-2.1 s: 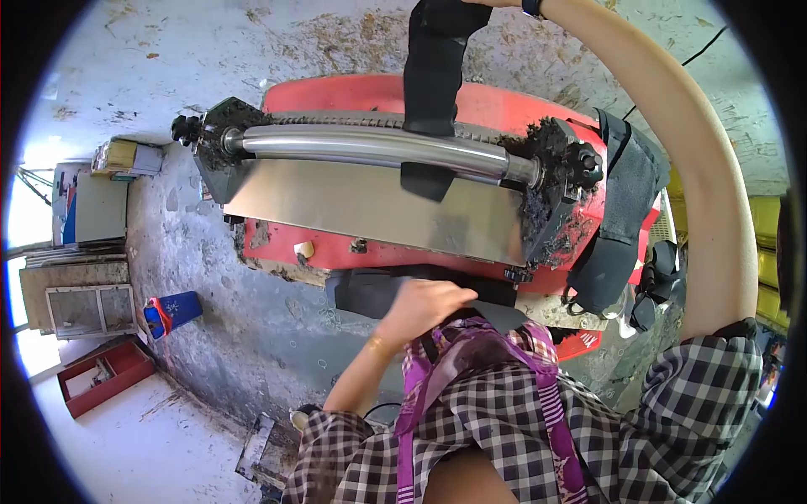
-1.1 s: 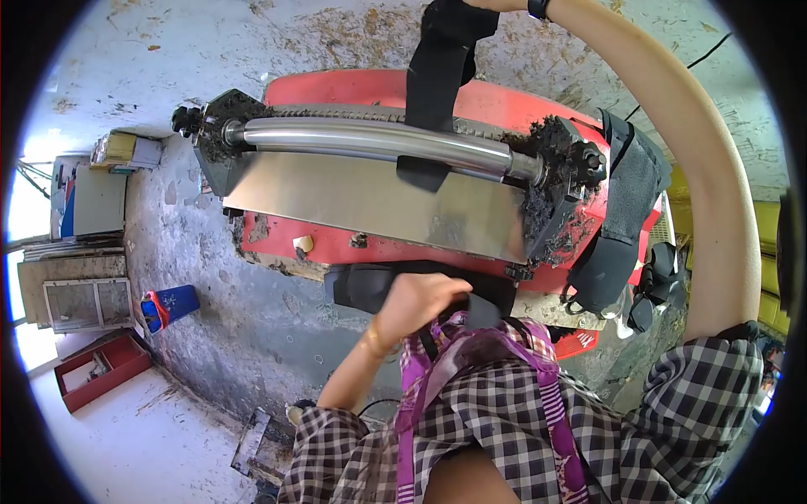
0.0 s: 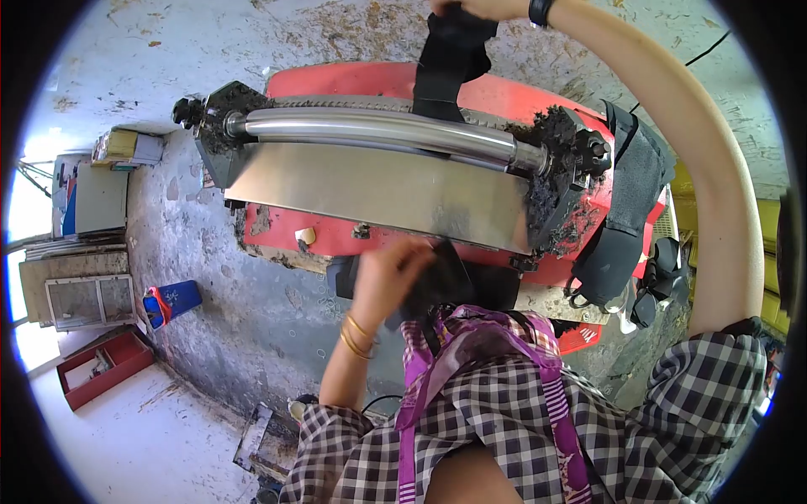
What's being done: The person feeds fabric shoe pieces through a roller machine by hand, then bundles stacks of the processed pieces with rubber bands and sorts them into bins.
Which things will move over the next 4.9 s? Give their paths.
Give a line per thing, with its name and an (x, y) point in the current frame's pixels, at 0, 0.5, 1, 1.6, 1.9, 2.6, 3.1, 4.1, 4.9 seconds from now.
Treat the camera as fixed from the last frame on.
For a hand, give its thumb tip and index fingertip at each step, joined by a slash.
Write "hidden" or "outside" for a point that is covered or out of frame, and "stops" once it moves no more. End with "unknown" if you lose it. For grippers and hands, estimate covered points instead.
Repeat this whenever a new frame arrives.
bunch of black fabric shoe pieces: (460, 44) (442, 84) (457, 50) (443, 54) (457, 33) (459, 96) (447, 50) (630, 207) (630, 207)
black fabric shoe piece: (439, 280) (417, 182) (437, 91) hidden hidden hidden hidden hidden hidden
black fabric shoe piece: hidden hidden (435, 263) (420, 157) (436, 84) hidden hidden hidden hidden
black fabric shoe piece: hidden hidden hidden hidden (408, 279) (430, 226) (429, 159) hidden hidden
left hand: (434, 256)/(428, 246) (484, 287)/(483, 275) (425, 254)/(420, 230) (490, 280)/(487, 272) (481, 292)/(481, 271) (420, 213)/(405, 186) (485, 290)/(484, 275) (484, 275)/(486, 264) (476, 294)/(484, 284)
right hand: (466, 14)/(454, 15) (459, 70)/(455, 64) (459, 23)/(440, 25) (463, 24)/(464, 17) outside (461, 89)/(461, 90) (467, 24)/(468, 12) (639, 275)/(618, 254) (640, 118)/(636, 109)

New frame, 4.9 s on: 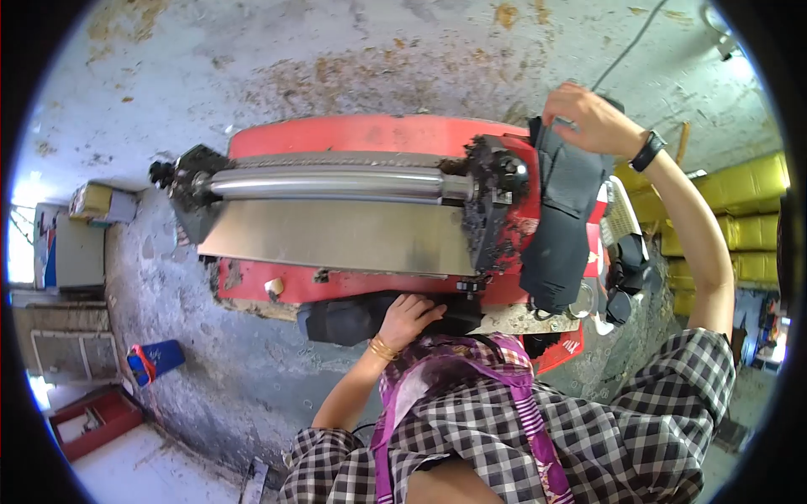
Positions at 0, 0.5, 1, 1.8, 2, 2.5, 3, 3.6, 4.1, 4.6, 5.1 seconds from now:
bunch of black fabric shoe pieces: hidden hidden hidden hidden hidden (400, 112) (397, 155) (384, 57) (390, 136) stops
black fabric shoe piece: (378, 315) (379, 255) (365, 183) hidden hidden hidden hidden hidden hidden hidden hidden
black fabric shoe piece: hidden hidden (379, 314) (369, 226) (374, 163) hidden hidden hidden hidden hidden hidden
black fabric shoe piece: hidden hidden hidden hidden (371, 315) (430, 318) (369, 235) (371, 134) hidden hidden hidden
black fabric shoe piece: hidden hidden hidden hidden hidden hidden hidden (380, 274) (372, 227) hidden hidden
left hand: (434, 321)/(440, 310) (348, 230)/(341, 214) (447, 306)/(448, 295) (445, 310)/(441, 295) (436, 309)/(441, 298) (379, 309)/(394, 301) (324, 264)/(326, 248) (368, 272)/(359, 248) (427, 315)/(427, 300) unknown
right hand: (557, 126)/(551, 119) (402, 158)/(401, 151) (389, 72)/(379, 63) (394, 114)/(386, 100) (392, 55)/(388, 52) (396, 78)/(376, 80) (389, 162)/(389, 151) (378, 39)/(380, 38) (397, 134)/(391, 115) unknown

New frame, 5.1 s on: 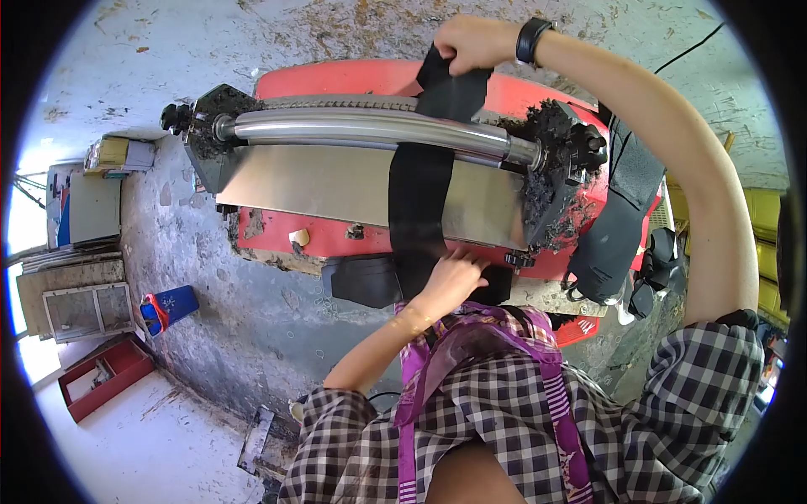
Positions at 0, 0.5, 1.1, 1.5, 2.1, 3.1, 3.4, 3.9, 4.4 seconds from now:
bunch of black fabric shoe pieces: (448, 78) (451, 11) (453, 60) (449, 71) (443, 89) (455, 16) (443, 80) (442, 30) (432, 81)
black fabric shoe piece: (420, 189) (441, 68) hidden hidden hidden hidden hidden hidden hidden
black fabric shoe piece: hidden (469, 283) (413, 175) hidden hidden hidden hidden hidden hidden
black fabric shoe piece: hidden hidden hidden hidden (428, 192) (418, 74) hidden hidden hidden
black fabric shoe piece: hidden hidden hidden hidden hidden (460, 298) (418, 220) (421, 125) hidden
black fabric shoe piece: hidden hidden hidden hidden hidden hidden hidden (400, 276) (423, 224)
left hand: (484, 283)/(482, 262) (450, 280)/(458, 258) (483, 271)/(483, 263) unknown
right hand: (454, 67)/(456, 54) outside (455, 41)/(451, 32) unknown

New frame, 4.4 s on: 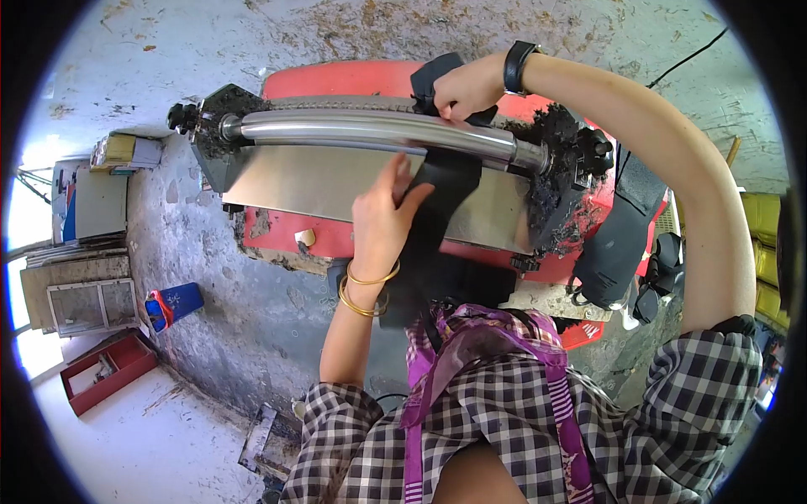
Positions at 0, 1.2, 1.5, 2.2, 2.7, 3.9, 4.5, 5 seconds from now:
bunch of black fabric shoe pieces: (439, 83) (449, 87) (459, 31) (441, 90) (454, 20) (463, 43) (436, 63) (455, 75)
black fabric shoe piece: hidden (413, 186) (428, 112) hidden hidden hidden hidden hidden
black fabric shoe piece: hidden hidden (404, 277) (421, 197) (431, 103) hidden hidden hidden
black fabric shoe piece: hidden hidden hidden hidden (415, 285) (441, 85) hidden hidden
black fabric shoe piece: hidden hidden hidden hidden hidden (434, 288) (416, 171) hidden
left hand: (418, 191)/(407, 168) (484, 284)/(479, 275) (478, 277)/(481, 265) (421, 223)/(413, 203) (479, 298)/(475, 285) (427, 260)/(432, 246) (484, 267)/(481, 257) (423, 220)/(407, 195)
right hand: (460, 119)/(459, 116) (459, 78)/(457, 67) (473, 2)/outside (453, 117)/(448, 104) outside (473, 21)/(463, 18) (472, 45)/(465, 39) (467, 58)/(463, 69)

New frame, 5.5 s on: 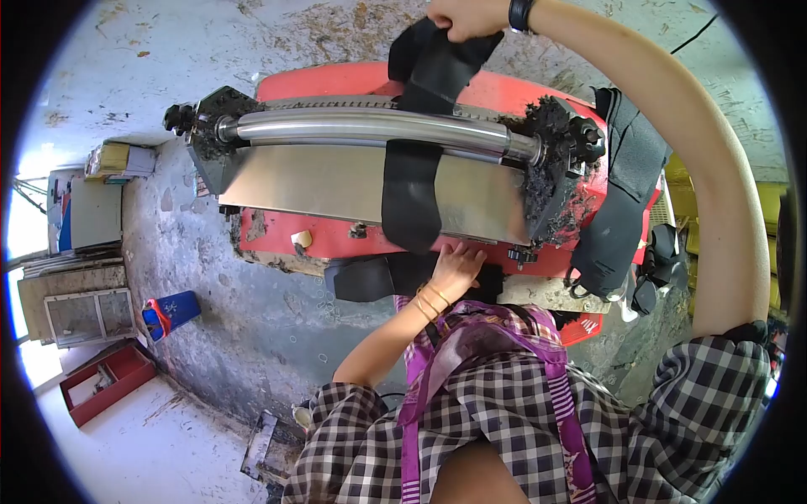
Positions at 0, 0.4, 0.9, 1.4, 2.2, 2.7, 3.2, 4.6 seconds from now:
bunch of black fabric shoe pieces: (431, 53) (454, 44) (433, 79) (457, 37) (448, 32) (443, 95) (439, 50) (441, 91)
black fabric shoe piece: (415, 157) (433, 77) hidden hidden hidden hidden hidden hidden
black fabric shoe piece: hidden (457, 277) (423, 183) (437, 87) hidden hidden hidden hidden
black fabric shoe piece: hidden hidden hidden (449, 280) (423, 120) hidden hidden hidden
black fabric shoe piece: hidden hidden hidden hidden hidden (426, 229) (407, 132) hidden
left hand: (474, 275)/(478, 255) (448, 261)/(451, 239) (469, 280)/(473, 273) (441, 261)/(436, 242) (464, 274)/(466, 264) (424, 189)/(408, 169) (459, 258)/(459, 250) (429, 223)/(440, 200)
right hand: (455, 32)/(455, 25) (460, 30)/(460, 26) (456, 73)/(452, 62) (458, 18)/(448, 19) (469, 1)/outside (453, 102)/(458, 101) (428, 16)/(417, 4) (459, 96)/(456, 97)

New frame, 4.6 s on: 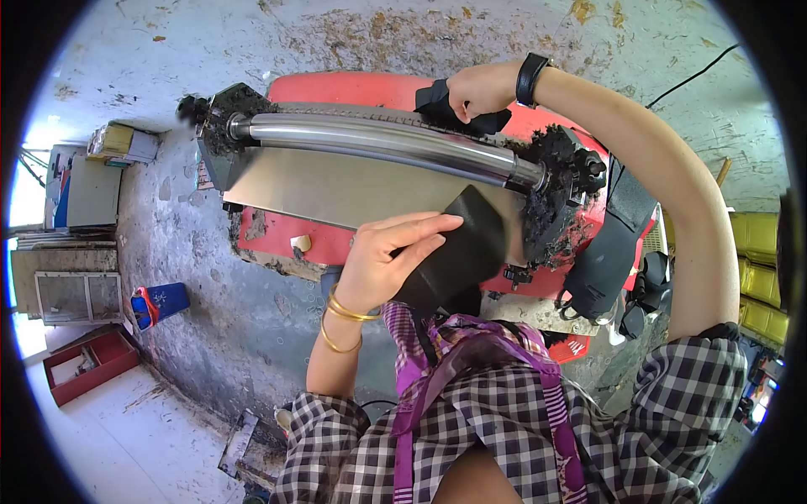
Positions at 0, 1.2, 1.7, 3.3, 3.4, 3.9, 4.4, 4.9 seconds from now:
bunch of black fabric shoe pieces: (454, 111) (479, 44) (463, 105) (468, 89) (450, 94) (460, 87) (469, 81) (461, 91)
black fabric shoe piece: (456, 252) (456, 94) hidden hidden hidden hidden hidden hidden
black fabric shoe piece: hidden (440, 287) (434, 243) hidden hidden hidden hidden hidden
black fabric shoe piece: hidden hidden hidden hidden hidden hidden (430, 249) (423, 188)
left hand: (438, 240)/(449, 220) (443, 298)/(454, 288) (407, 228)/(410, 222) (409, 220)/(399, 204) (415, 197)/(405, 183) unknown
right hand: (471, 117)/(468, 118) (487, 2)/outside (480, 89)/(477, 92) (476, 65)/(470, 68) (468, 128)/(466, 126) unknown

